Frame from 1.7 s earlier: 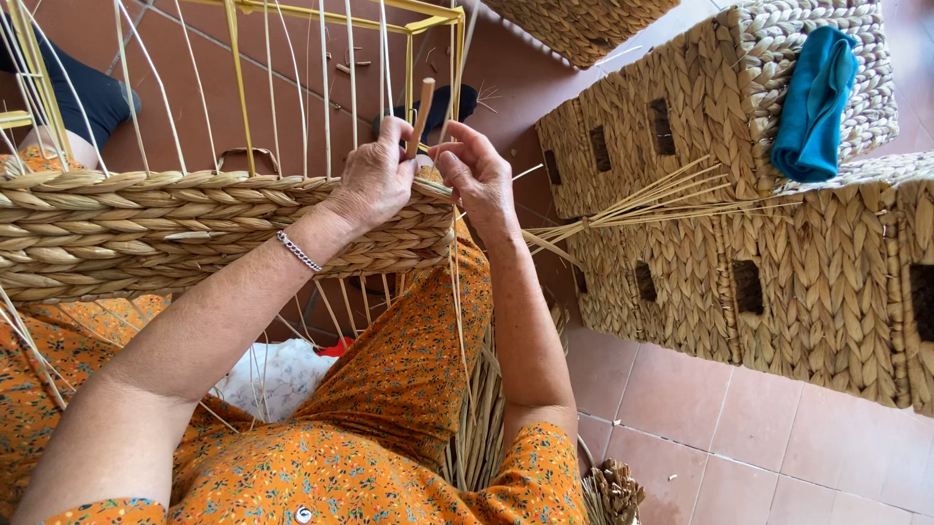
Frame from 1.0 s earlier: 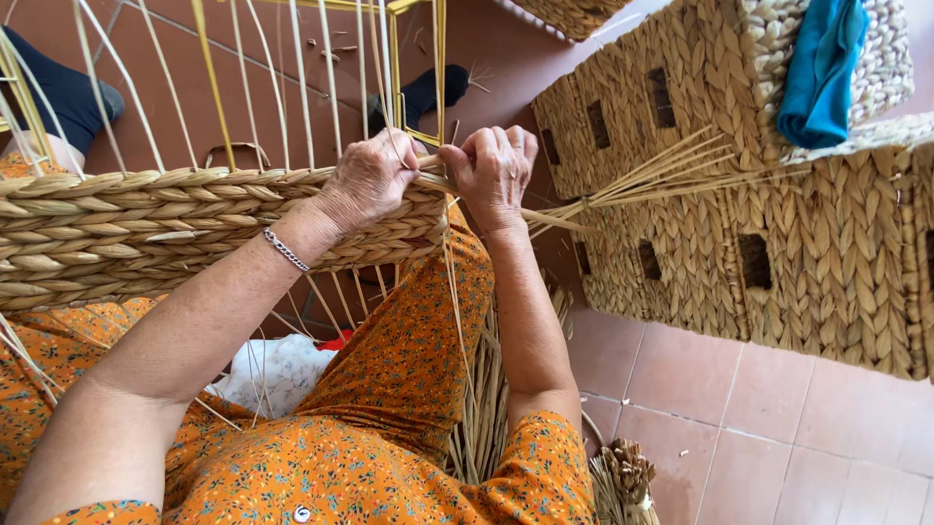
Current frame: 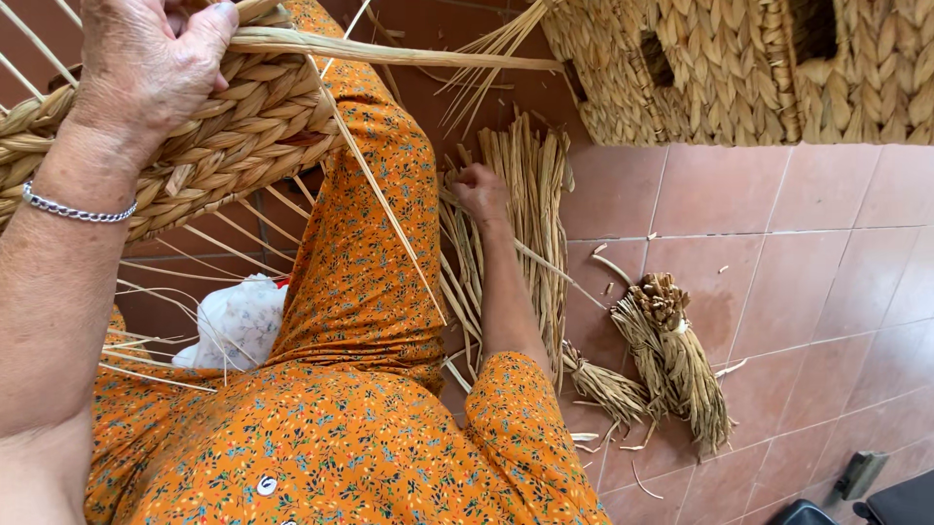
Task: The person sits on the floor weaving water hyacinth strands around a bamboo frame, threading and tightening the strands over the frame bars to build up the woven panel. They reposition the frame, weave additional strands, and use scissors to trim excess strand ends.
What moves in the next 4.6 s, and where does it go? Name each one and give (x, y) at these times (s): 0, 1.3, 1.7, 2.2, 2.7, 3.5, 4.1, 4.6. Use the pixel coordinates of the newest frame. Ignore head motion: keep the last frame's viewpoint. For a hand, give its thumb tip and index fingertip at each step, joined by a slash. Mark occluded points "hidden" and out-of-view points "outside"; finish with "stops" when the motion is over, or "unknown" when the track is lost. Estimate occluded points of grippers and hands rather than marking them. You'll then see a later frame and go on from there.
yellow basket frame with woven panel: (182, 139) outside outside (9, 108) outside (8, 91) outside (7, 94)
long water hyacinth strand: (409, 57) outside outside outside outside hidden hidden hidden
thin pale strip: hidden (77, 306) outside hidden hidden hidden hidden hidden
left hand: (227, 7)/outside (243, 25)/(235, 23) outside outside outside outside (172, 7)/outside (204, 19)/(207, 6)
right hand: (454, 179)/(453, 179) outside outside (375, 45)/(373, 9) outside outside outside outside

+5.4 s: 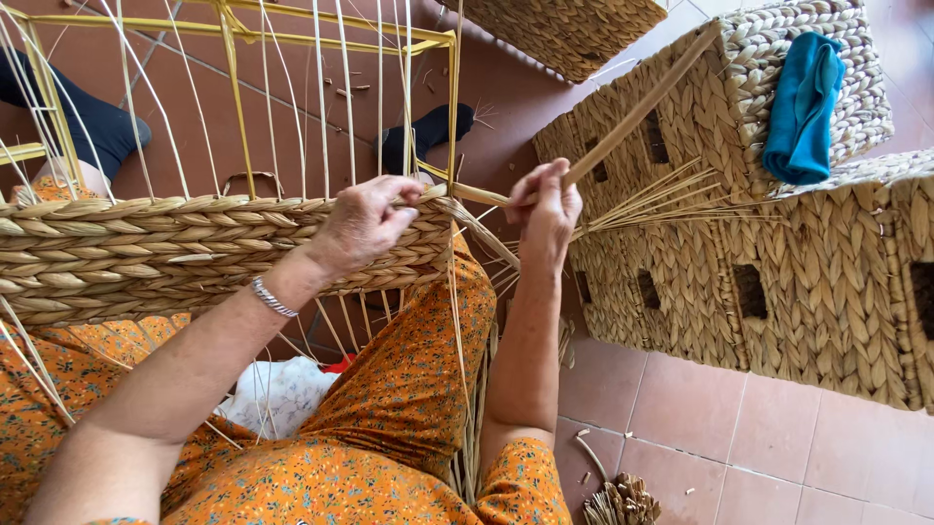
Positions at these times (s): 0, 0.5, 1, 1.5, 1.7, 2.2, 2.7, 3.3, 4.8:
long water hyacinth strand: (489, 238) (518, 265) (516, 175) (571, 128) (493, 116) (405, 61) (349, 58) hidden hidden
left hand: (417, 211)/(424, 190) (420, 162)/(428, 174) (403, 173)/(415, 178) (406, 196)/(414, 194) (413, 225)/(429, 213) (430, 154)/(437, 150) (410, 188)/(434, 174) (482, 162)/(477, 162) (428, 155)/(417, 156)
right hand: (558, 156)/(528, 176) (458, 223)/(451, 235) (460, 181)/(464, 175) (458, 162)/(458, 172) (454, 165)/(468, 168) (451, 166)/(439, 180) (452, 170)/(437, 165) (452, 179)/(449, 174) (444, 178)/(443, 169)

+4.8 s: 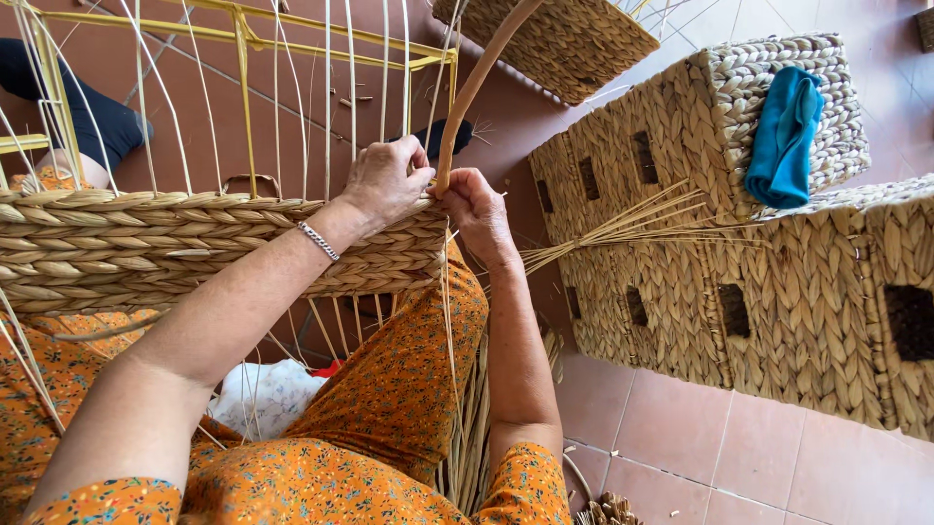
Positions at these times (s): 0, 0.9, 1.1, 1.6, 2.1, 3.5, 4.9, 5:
yellow basket frame with woven panel: (226, 197) (233, 199) (231, 198) (234, 199) (251, 176) (126, 21) (238, 15) (241, 22)
left hand: (429, 167)/(419, 168) (350, 197)/(344, 198) (341, 199)/(341, 194) (8, 213)/(9, 202) outside/(13, 189) outside (329, 38)/(277, 6) (307, 28)/(270, 0)
right hand: (444, 190)/(443, 182) (432, 179)/(437, 180) (429, 177)/(442, 168) (486, 230)/(486, 231) (457, 229)/(455, 229) (444, 80)/(457, 35) (301, 117)/(319, 105) (293, 121)/(314, 104)

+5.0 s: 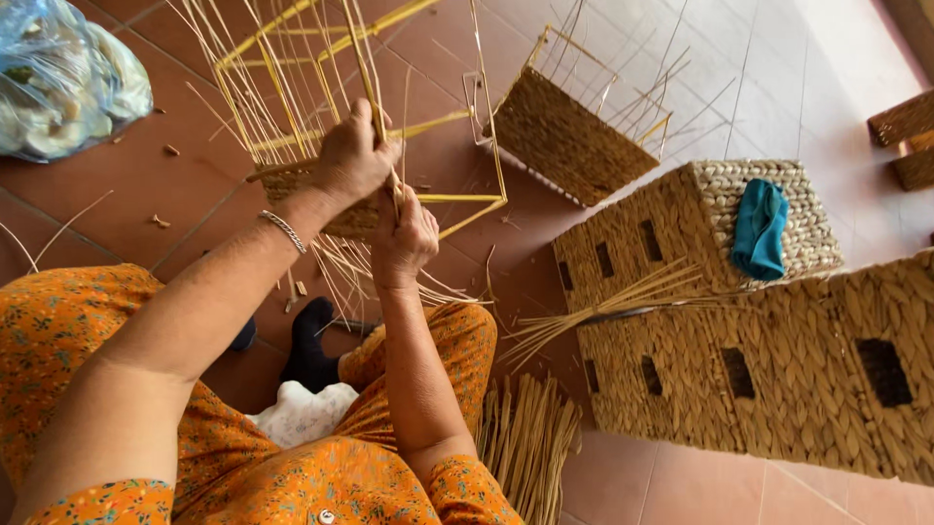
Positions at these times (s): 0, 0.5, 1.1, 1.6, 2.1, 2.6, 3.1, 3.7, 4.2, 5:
yellow basket frame with woven panel: (365, 124) (366, 124) (323, 146) (260, 134) (266, 119) (261, 130) (246, 128) (217, 135) (239, 137) (264, 144)
left hand: (407, 131)/(387, 113) (296, 105)/(288, 86) (164, 107)/(146, 98) (353, 162)/(345, 157) (310, 155)/(299, 144) (308, 178)/(294, 172) (294, 168)/(290, 145) (296, 171)/(300, 168) (331, 185)/(329, 178) (353, 215)/(352, 203)
right hand: (381, 190)/(398, 180) (451, 216)/(450, 200) (383, 265)/(387, 258) (301, 277)/(310, 267) (352, 176)/(348, 167) (359, 156)/(351, 154) (373, 150)/(372, 142) (384, 138)/(395, 140) (393, 115)/(399, 128) (392, 32)/(397, 54)

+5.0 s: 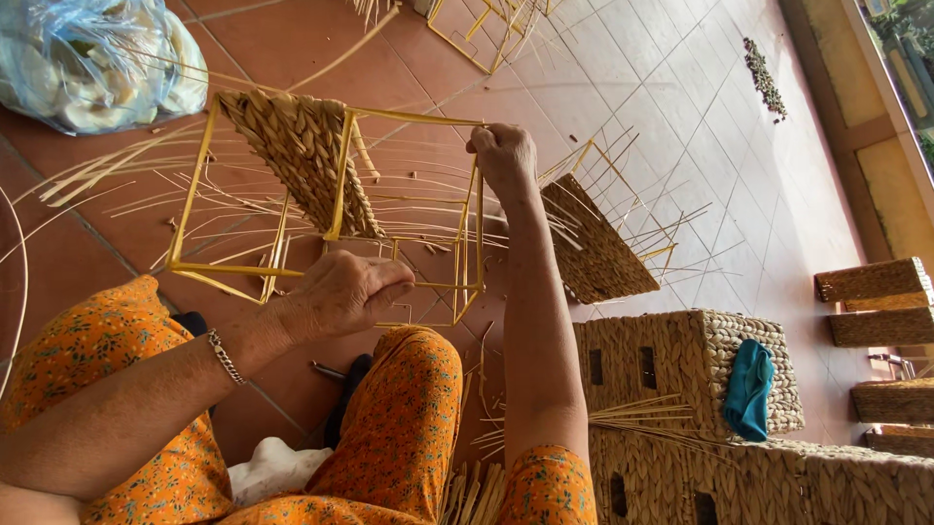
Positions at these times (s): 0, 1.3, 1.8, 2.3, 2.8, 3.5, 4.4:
yellow basket frame with woven panel: (336, 197) (340, 204) (351, 193) (378, 195) (392, 198) (397, 201) (405, 203)
left hand: (408, 293)/(407, 278) (411, 255)/(409, 252) (423, 249)/(413, 241) (375, 255)/(384, 242) (364, 253)/(369, 236) (354, 272)/(348, 261) (295, 262)/(320, 244)
right hand: (479, 131)/(473, 146) (491, 235)/(471, 249) (498, 222)/(486, 235) (520, 241)/(508, 250) (536, 245)/(518, 256) (544, 244)/(530, 258) (547, 244)/(534, 256)

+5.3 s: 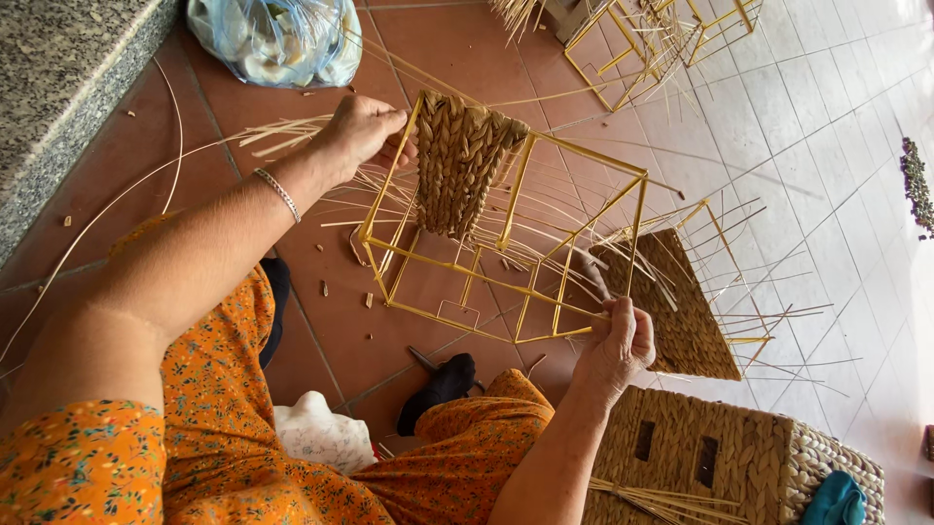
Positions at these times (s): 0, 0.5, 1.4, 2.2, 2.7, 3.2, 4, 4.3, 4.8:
yellow basket frame with woven panel: (496, 216) (495, 215) (494, 214) (485, 213) (477, 215) stops
left hand: (411, 113)/(418, 131) (421, 107)/(416, 122) (401, 140)/(403, 150) (400, 148)/(393, 122) (500, 148)/(500, 154) (501, 148)/(503, 153) (482, 209)/(477, 202) (483, 207)/(459, 219) (474, 212)/(463, 220)
right hand: (628, 304)/(619, 313) (622, 309)/(615, 317) (622, 298)/(614, 306) (616, 296)/(604, 303) (594, 291)/(584, 299) (588, 290)/(574, 300) stops

